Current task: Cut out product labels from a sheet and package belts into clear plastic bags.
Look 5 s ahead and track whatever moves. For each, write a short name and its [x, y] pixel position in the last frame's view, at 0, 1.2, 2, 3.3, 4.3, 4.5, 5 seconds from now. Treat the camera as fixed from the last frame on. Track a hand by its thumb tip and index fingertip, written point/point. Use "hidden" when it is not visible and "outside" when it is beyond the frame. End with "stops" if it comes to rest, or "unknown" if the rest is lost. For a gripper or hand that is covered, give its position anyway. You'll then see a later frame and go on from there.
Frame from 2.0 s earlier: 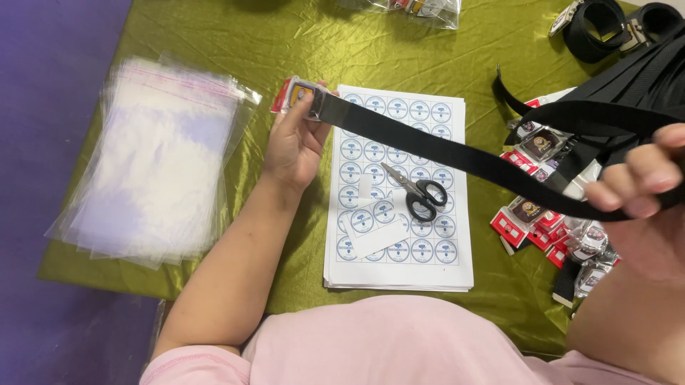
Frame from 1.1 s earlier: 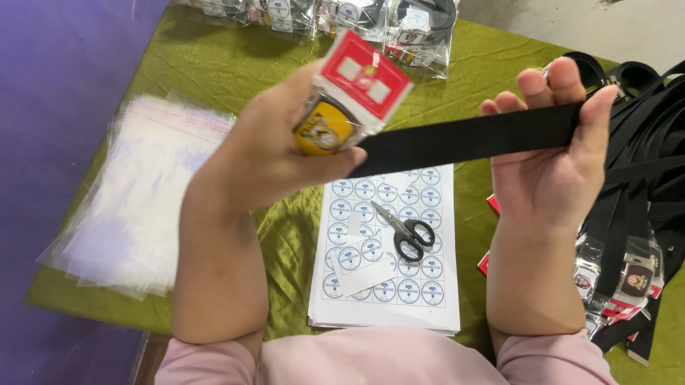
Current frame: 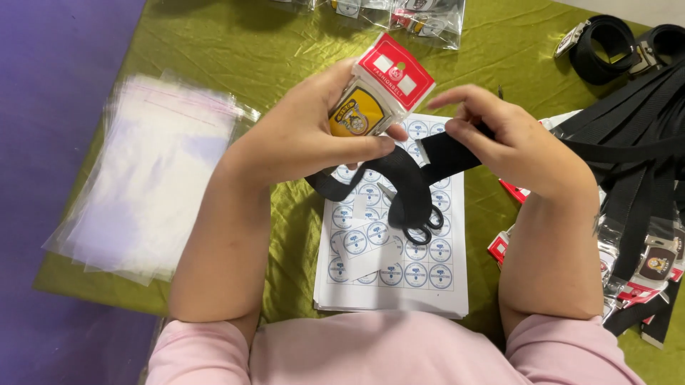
black belt with yellow buckle and red tag: [401, 171] [436, 231] [479, 233] [424, 227] [402, 172] [400, 171] [390, 191]
left hand: [390, 144]/[393, 91] [373, 94]/[380, 81] [409, 190]/[428, 119] [328, 150]/[357, 106] [312, 147]/[314, 164] [311, 146]/[313, 164] [376, 182]/[371, 182]
right hand: [449, 124]/[429, 114] [453, 138]/[440, 133] [456, 171]/[450, 170] [401, 142]/[402, 145] [455, 175]/[454, 183] [448, 172]/[450, 182] [395, 196]/[404, 198]

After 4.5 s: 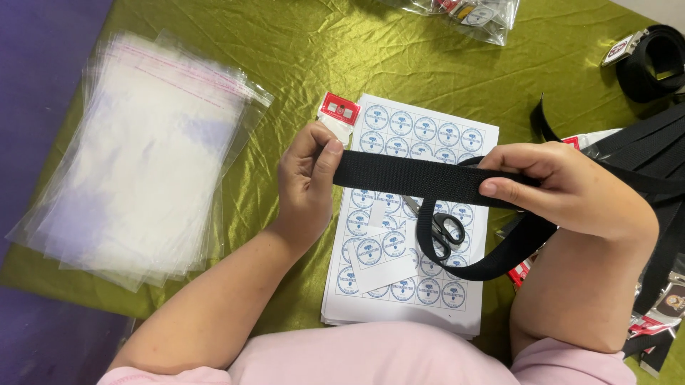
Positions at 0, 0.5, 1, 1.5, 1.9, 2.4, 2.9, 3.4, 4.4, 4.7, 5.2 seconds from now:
black belt with yellow buckle and red tag: [433, 180] [417, 200] [419, 176] [419, 152] [425, 154] [423, 151] [423, 151] [439, 211] [401, 127] [388, 130] [397, 153]
black-handled scissors: [437, 225] [437, 225] [437, 225] [437, 225] [437, 225] [437, 225] [437, 225] [437, 225] [470, 217] [464, 217] [432, 236]
left hand: [336, 142]/[335, 162] [406, 191]/[398, 189] [334, 132]/[341, 159] [295, 106]/[309, 132] [296, 107]/[312, 136] [295, 105]/[306, 141] [294, 105]/[308, 141] [401, 185]/[411, 159] [401, 144]/[394, 152] [390, 151]/[383, 154] [397, 175]/[389, 180]
right hand: [484, 185]/[483, 195] [421, 205]/[428, 207] [465, 190]/[484, 201] [508, 169]/[510, 174] [512, 168]/[516, 175] [522, 150]/[507, 165] [520, 150]/[507, 168] [488, 184]/[484, 179] [472, 241]/[489, 229] [469, 243]/[484, 235] [414, 273]/[426, 235]

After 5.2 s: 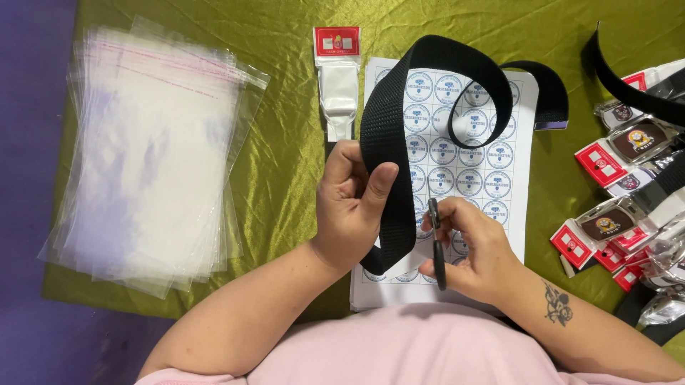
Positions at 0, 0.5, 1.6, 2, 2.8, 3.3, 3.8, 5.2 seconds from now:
black belt with yellow buckle and red tag: [383, 139] [389, 143] [413, 149] [413, 147] [380, 130] [399, 142] [392, 141] [406, 147]
black-handled scissors: [436, 225] [425, 226] [433, 236] [434, 236] [431, 221] [431, 219] [430, 219] [441, 208]
left hand: [384, 167]/[378, 171] [389, 175]/[381, 183] [408, 184]/[394, 197] [408, 185]/[399, 196] [388, 155]/[385, 159] [404, 172]/[396, 180] [399, 170]/[392, 181] [404, 167]/[403, 167]
right hand: [417, 267]/[430, 221] [408, 254]/[427, 235] [413, 255]/[428, 232] [416, 247]/[425, 237] [413, 237]/[425, 232] [413, 236]/[433, 224] [414, 234]/[428, 230] [410, 238]/[418, 224]

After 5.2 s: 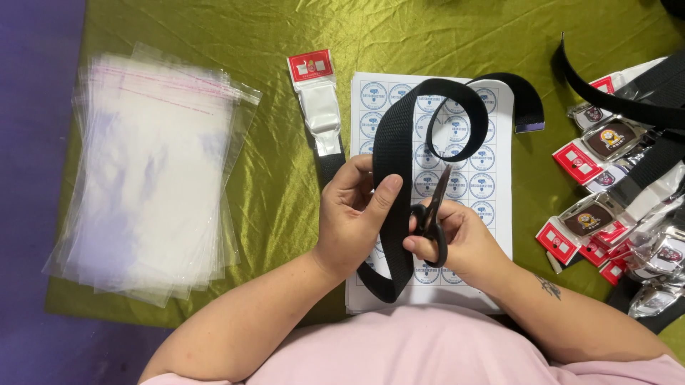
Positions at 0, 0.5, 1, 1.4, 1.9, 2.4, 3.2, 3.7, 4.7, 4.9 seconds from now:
black belt with yellow buckle and red tag: [393, 155] [374, 175] [408, 199] [429, 203] [414, 190] [439, 249] [407, 226] [424, 227] [402, 226] [397, 246]
black-handled scissors: [432, 213] [409, 244] [445, 202] [446, 205] [439, 191] [457, 154] [466, 171] [522, 177] [436, 185] [436, 184]
left hand: [392, 174]/[391, 175] [369, 160]/[368, 158] [412, 171]/[415, 164] [469, 109]/[483, 63] [401, 50]/outside [449, 43]/[344, 102] [374, 98]/[360, 10] [483, 144]/[478, 88] outside outside
right hand: [403, 243]/[410, 229] [396, 258]/[403, 245] [415, 224]/[427, 207] [414, 227]/[431, 219] [422, 211]/[437, 205] [436, 171]/[455, 169] [435, 193]/[446, 186] [470, 193]/[495, 177] [423, 208]/[446, 199] [425, 207]/[446, 199]

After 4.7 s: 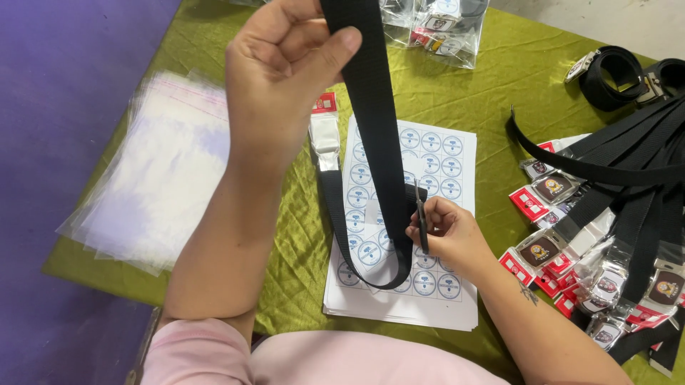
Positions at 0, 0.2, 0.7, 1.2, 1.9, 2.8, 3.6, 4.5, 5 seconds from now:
black belt with yellow buckle and red tag: [392, 198] [387, 205] [427, 239] [435, 234] [457, 228] [454, 240] [464, 155] [474, 232] [523, 230]
black-handled scissors: [421, 214] [420, 213] [480, 211] [474, 217] [496, 186] hidden hidden [489, 170] [489, 170]
left hand: [352, 39]/[333, 14] [309, 16]/[287, 1] [438, 181]/[440, 167] [458, 164]/[463, 144] [448, 128]/[444, 112] [493, 213]/[500, 214] [475, 179]/[486, 77] [498, 217]/[507, 167] [495, 258]/[510, 205]
right hand: [409, 233]/[429, 226] [410, 232]/[429, 226] [445, 216]/[461, 203] [436, 224]/[453, 216] [496, 204]/[516, 204] [535, 173]/[520, 153] [503, 198]/[490, 176] [528, 211]/[526, 190] [635, 163]/[593, 168]

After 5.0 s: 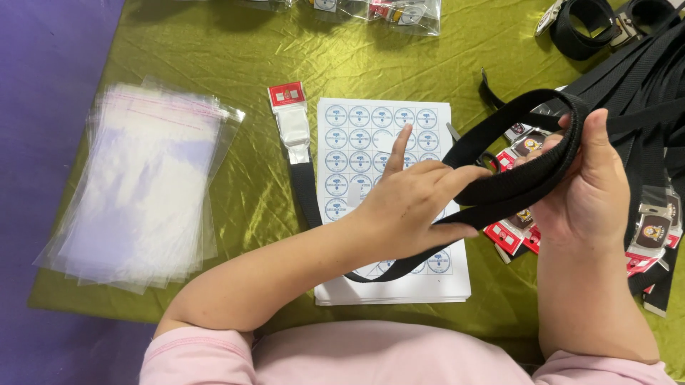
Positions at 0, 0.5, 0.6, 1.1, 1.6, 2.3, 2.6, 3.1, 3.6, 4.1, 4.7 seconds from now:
black belt with yellow buckle and red tag: [498, 198] [490, 197] [491, 201] [449, 231] [438, 223] [431, 245] [401, 237] [376, 179] [382, 168] [384, 167] [372, 176]
left hand: [473, 230]/[481, 174] [411, 193]/[439, 206] [417, 194]/[435, 209] [354, 155]/[358, 145] [296, 145]/[282, 117] [352, 155]/[359, 139] [362, 149]/[369, 132] [340, 135]/[349, 114] [338, 140]/[344, 127] [332, 126]/[336, 103] [323, 125]/[329, 100]
right hand: [601, 112]/[562, 123] [592, 104]/[556, 123] [570, 105]/[544, 137] [437, 178]/[435, 153] [438, 164]/[426, 152] [422, 167]/[415, 173] [378, 207]/[387, 184] [402, 215]/[377, 206] [409, 204]/[391, 205] [380, 208]/[375, 198] [422, 186]/[407, 193]

